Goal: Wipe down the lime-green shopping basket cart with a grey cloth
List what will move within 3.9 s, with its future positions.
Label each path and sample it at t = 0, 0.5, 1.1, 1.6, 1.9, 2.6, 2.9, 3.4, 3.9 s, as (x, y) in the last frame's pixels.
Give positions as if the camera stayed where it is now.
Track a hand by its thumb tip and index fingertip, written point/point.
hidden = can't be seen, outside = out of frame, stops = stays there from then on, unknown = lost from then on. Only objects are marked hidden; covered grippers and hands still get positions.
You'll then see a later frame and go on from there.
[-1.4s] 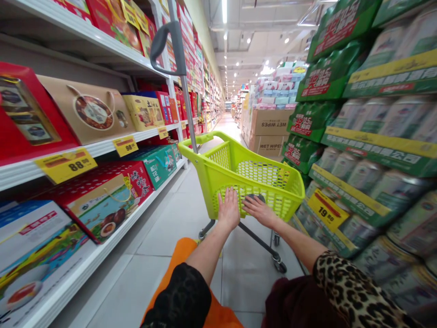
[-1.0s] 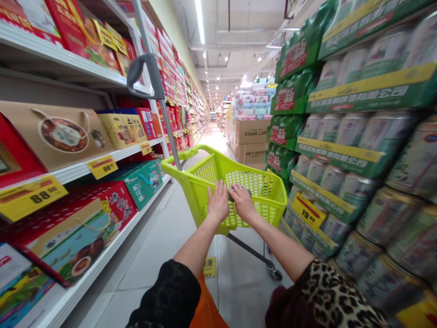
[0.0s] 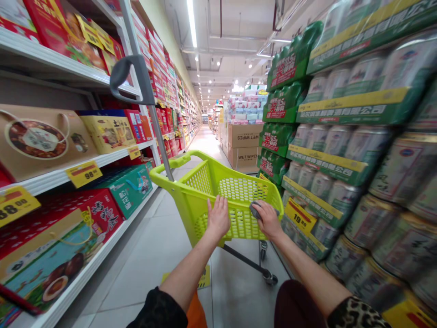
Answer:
grey cloth: (255, 210) (260, 202) (247, 202) (232, 200) (245, 196) (233, 195) (222, 190) (233, 190) (214, 206)
left hand: (227, 214)/(227, 199) (217, 213)/(220, 197) (214, 214)/(217, 197) (212, 212)/(215, 196) (215, 215)/(219, 197) (189, 201)/(188, 187) (198, 201)/(199, 187) (206, 197)/(204, 184) (201, 200)/(202, 190)
right hand: (260, 217)/(252, 206) (261, 209)/(256, 197) (247, 209)/(242, 197) (238, 207)/(232, 196) (246, 201)/(241, 192) (237, 202)/(231, 191) (225, 198)/(220, 186) (233, 197)/(228, 185) (216, 221)/(205, 212)

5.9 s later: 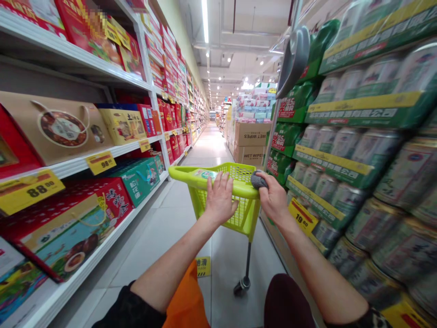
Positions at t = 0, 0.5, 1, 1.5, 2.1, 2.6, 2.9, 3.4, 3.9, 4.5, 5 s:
grey cloth: (258, 180) (249, 181) (262, 183) (249, 179) (246, 175) (224, 172) (228, 169) (217, 175) (224, 176) (240, 171) (232, 172)
left hand: (236, 199)/(233, 179) (223, 193)/(219, 175) (225, 199)/(224, 178) (238, 201)/(237, 180) (225, 197)/(222, 176) (219, 183)/(222, 167) (225, 170)/(228, 161) (215, 179)/(216, 171) (225, 181)/(226, 173) (241, 177)/(243, 171) (233, 177)/(235, 171)
right hand: (262, 187)/(255, 175) (251, 188)/(244, 176) (267, 190)/(260, 179) (255, 187)/(247, 174) (250, 184)/(244, 169) (223, 181)/(223, 160) (229, 175)/(234, 153) (255, 177)/(253, 169) (254, 178)/(251, 171) (252, 180)/(249, 169) (253, 183)/(251, 170)

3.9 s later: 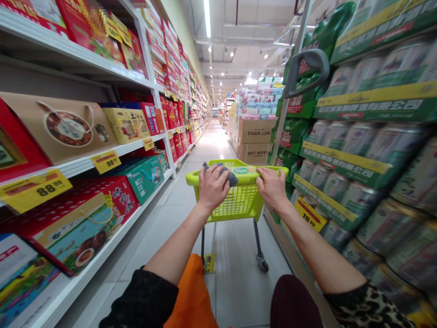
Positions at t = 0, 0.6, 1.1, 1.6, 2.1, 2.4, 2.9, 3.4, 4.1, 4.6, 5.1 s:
lime-green shopping basket cart: (236, 189) (229, 185) (230, 186) (232, 187) (229, 187) (228, 188) (229, 187) (227, 187) (228, 186) (231, 187) (227, 189)
grey cloth: (228, 176) (245, 170) (236, 171) (226, 169) (233, 171) (227, 169) (216, 171) (244, 172) (238, 168) (252, 163) (269, 164)
left hand: (229, 181)/(230, 172) (246, 176)/(248, 170) (237, 176)/(239, 170) (225, 172)/(226, 166) (233, 175)/(234, 170) (229, 173)/(230, 170) (214, 171)/(216, 168) (243, 176)/(245, 166) (234, 187)/(226, 162) (241, 191)/(239, 171) (237, 193)/(235, 173)
right hand: (259, 177)/(256, 170) (257, 179)/(254, 167) (258, 182)/(256, 169) (257, 184)/(254, 169) (257, 186)/(254, 170) (256, 186)/(253, 169) (259, 186)/(254, 171) (257, 183)/(257, 168) (244, 174)/(243, 168) (258, 170)/(255, 161) (275, 168)/(272, 167)

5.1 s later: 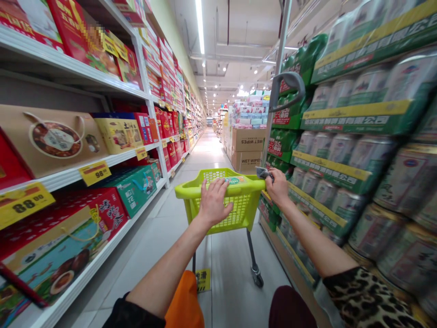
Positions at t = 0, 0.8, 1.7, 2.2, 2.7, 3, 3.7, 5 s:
lime-green shopping basket cart: (222, 199) (231, 200) (221, 200) (215, 200) (220, 202) (221, 202) (228, 204) (233, 206)
grey cloth: (263, 172) (230, 178) (226, 185) (248, 181) (254, 183) (254, 188) (257, 189) (233, 200)
left hand: (232, 203)/(230, 183) (224, 207)/(220, 188) (228, 211)/(220, 188) (247, 214)/(242, 189) (243, 210)/(235, 187) (246, 212)/(239, 189) (252, 218)/(248, 194) (232, 209)/(230, 195)
right hand: (268, 177)/(265, 175) (237, 186)/(234, 184) (234, 192)/(230, 191) (257, 183)/(253, 184) (260, 183)/(259, 185) (252, 190)/(252, 189) (256, 192)/(256, 191) (238, 205)/(234, 192)

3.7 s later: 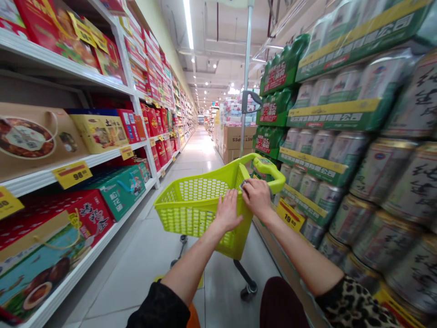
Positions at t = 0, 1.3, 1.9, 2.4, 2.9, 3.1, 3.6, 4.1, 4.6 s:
grey cloth: (244, 186) (222, 198) (235, 200) (219, 201) (201, 207) (198, 211) (192, 207) (183, 208) (181, 210)
left hand: (241, 215)/(236, 192) (221, 207)/(219, 193) (233, 201)/(232, 194) (223, 206)/(224, 196) (202, 209)/(203, 201) (196, 205)/(198, 200) (191, 207)/(192, 203) (177, 205)/(181, 199) (181, 209)/(180, 202)
right hand: (244, 189)/(244, 188) (227, 203)/(223, 190) (244, 201)/(242, 186) (234, 208)/(233, 195) (234, 211)/(231, 197) stops

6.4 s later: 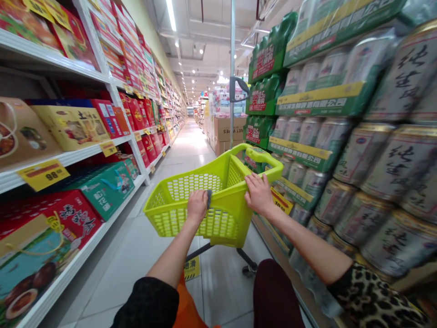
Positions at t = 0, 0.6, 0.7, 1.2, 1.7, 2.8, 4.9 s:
lime-green shopping basket cart: (212, 196) (214, 195) (214, 195) (213, 196) (210, 196) (214, 199) (222, 203)
grey cloth: (208, 198) (236, 189) (248, 185) (221, 195) (225, 192) (195, 201) (161, 280)
left hand: (208, 192)/(209, 195) (237, 185)/(237, 185) (247, 182)/(247, 182) (220, 192)/(221, 191) (223, 189)/(223, 190) (191, 202)/(194, 198) (155, 251)/(164, 250)
right hand: (248, 191)/(245, 178) (260, 186)/(257, 172) (260, 187)/(257, 173) (258, 189)/(255, 174) (236, 195)/(231, 183) (238, 198)/(233, 186) (166, 289)/(141, 277)

